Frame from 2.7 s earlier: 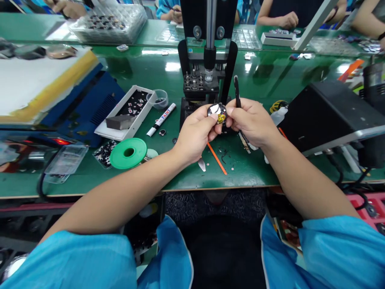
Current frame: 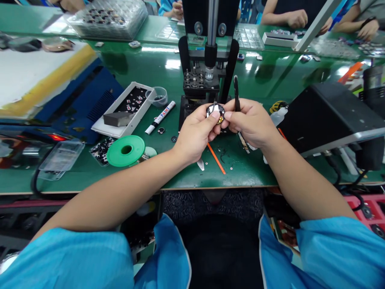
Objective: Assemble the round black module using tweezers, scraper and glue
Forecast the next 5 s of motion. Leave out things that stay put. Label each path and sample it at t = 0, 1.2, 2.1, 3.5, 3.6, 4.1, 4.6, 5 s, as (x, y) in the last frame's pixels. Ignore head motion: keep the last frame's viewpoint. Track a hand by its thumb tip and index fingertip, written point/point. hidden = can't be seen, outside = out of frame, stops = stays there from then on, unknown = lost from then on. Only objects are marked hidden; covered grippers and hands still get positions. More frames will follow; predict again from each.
round black module with white and gold parts: (216, 113) (216, 114) (218, 124) (217, 117) (217, 116) (214, 114) (212, 112) (216, 114)
black tweezers: (237, 99) (237, 100) (222, 100) (203, 102) stops
left hand: (221, 110)/(224, 109) (222, 111)/(224, 111) (224, 133)/(234, 124) (229, 116)/(223, 118) (227, 113)/(221, 117) (223, 107)/(217, 116) (218, 103)/(216, 114) (223, 106)/(219, 117)
right hand: (220, 118)/(221, 117) (222, 121)/(223, 118) (216, 130)/(211, 97) (220, 133)/(207, 102) (220, 132)/(207, 102) (219, 132)/(207, 104) (218, 129)/(209, 108) (220, 130)/(210, 110)

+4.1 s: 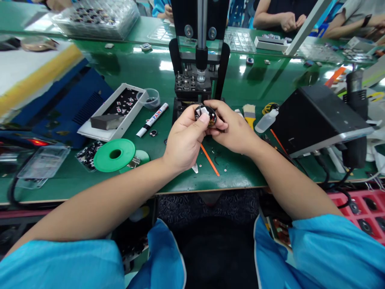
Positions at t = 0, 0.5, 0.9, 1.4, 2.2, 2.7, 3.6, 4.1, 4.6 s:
round black module with white and gold parts: (206, 116) (204, 114) (208, 116) (208, 118) (210, 119) stops
black tweezers: (192, 102) (191, 103) (193, 103) (228, 97) (226, 99) stops
left hand: (214, 109)/(209, 118) (209, 105)/(208, 116) (215, 108)/(212, 119) (211, 114)/(212, 119) (215, 118)/(215, 122) (218, 118)/(215, 122) (219, 123)/(217, 125) (221, 123)/(218, 125) (223, 123)/(219, 125)
right hand: (212, 133)/(200, 106) (211, 131)/(202, 109) (213, 131)/(203, 112) (214, 112)/(218, 113) (215, 119)/(218, 115) (217, 121)/(218, 115) (222, 127)/(221, 118) (222, 127)/(221, 118) (217, 124)/(221, 117)

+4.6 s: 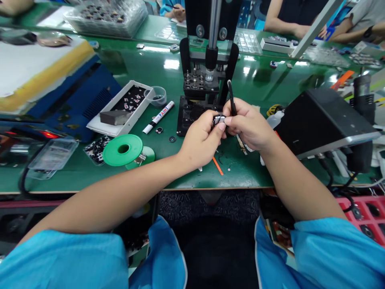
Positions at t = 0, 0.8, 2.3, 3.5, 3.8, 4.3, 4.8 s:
round black module with white and gold parts: (219, 120) (218, 120) (204, 106) (203, 108) (203, 110) (208, 111) (212, 110)
left hand: (230, 123)/(225, 125) (223, 125)/(224, 125) (208, 94)/(208, 104) (207, 101)/(205, 107) (208, 103)/(206, 110) (210, 113)/(211, 112) (215, 116)/(217, 106)
right hand: (224, 123)/(228, 117) (220, 122)/(227, 116) (220, 130)/(225, 133) (222, 127)/(220, 124) (221, 126)/(221, 122) (225, 116)/(223, 114) (220, 107)/(223, 112)

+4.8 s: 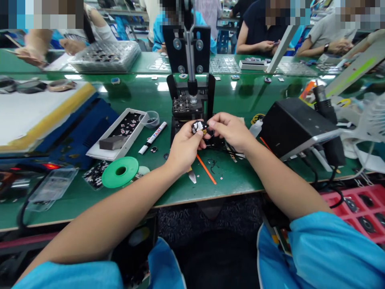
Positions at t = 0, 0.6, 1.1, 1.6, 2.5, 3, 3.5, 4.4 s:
round black module with white and gold parts: (199, 127) (209, 118) (209, 122) (218, 117) (218, 122) (222, 117) (212, 127) (211, 131)
left hand: (202, 131)/(203, 123) (206, 138)/(201, 128) (208, 138)/(201, 133) (208, 141)/(201, 133) (212, 135)/(215, 125) (214, 137)/(209, 128) (211, 134)/(209, 125) (210, 138)/(211, 127)
right hand: (206, 124)/(209, 127) (208, 116)/(216, 121) (208, 118)/(216, 120) (218, 113)/(221, 115) (218, 120)/(220, 119) (221, 114)/(230, 116) (209, 134)/(214, 129) (210, 138)/(205, 129)

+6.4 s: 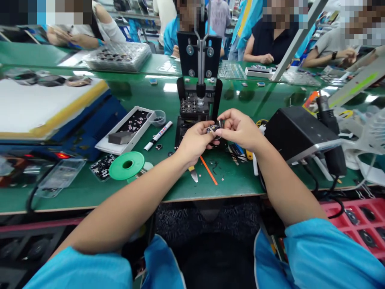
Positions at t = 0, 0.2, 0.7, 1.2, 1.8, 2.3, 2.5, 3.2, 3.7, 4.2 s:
round black module with white and gold parts: (220, 125) (220, 125) (221, 123) (223, 118) (218, 127) (217, 128) (217, 129) (215, 131) stops
left hand: (217, 133)/(216, 125) (216, 134)/(215, 126) (215, 131)/(213, 127) (215, 132)/(218, 125) (212, 126)/(213, 123) (214, 127)/(213, 123) (214, 127)/(213, 123) (213, 128)/(214, 123) stops
right hand: (215, 133)/(219, 122) (214, 134)/(219, 123) (213, 132)/(221, 121) (213, 125)/(224, 115) (211, 136)/(220, 125) (210, 137)/(219, 127) (209, 139)/(218, 128) (207, 141)/(216, 129) (208, 141)/(216, 129) (209, 144)/(213, 129)

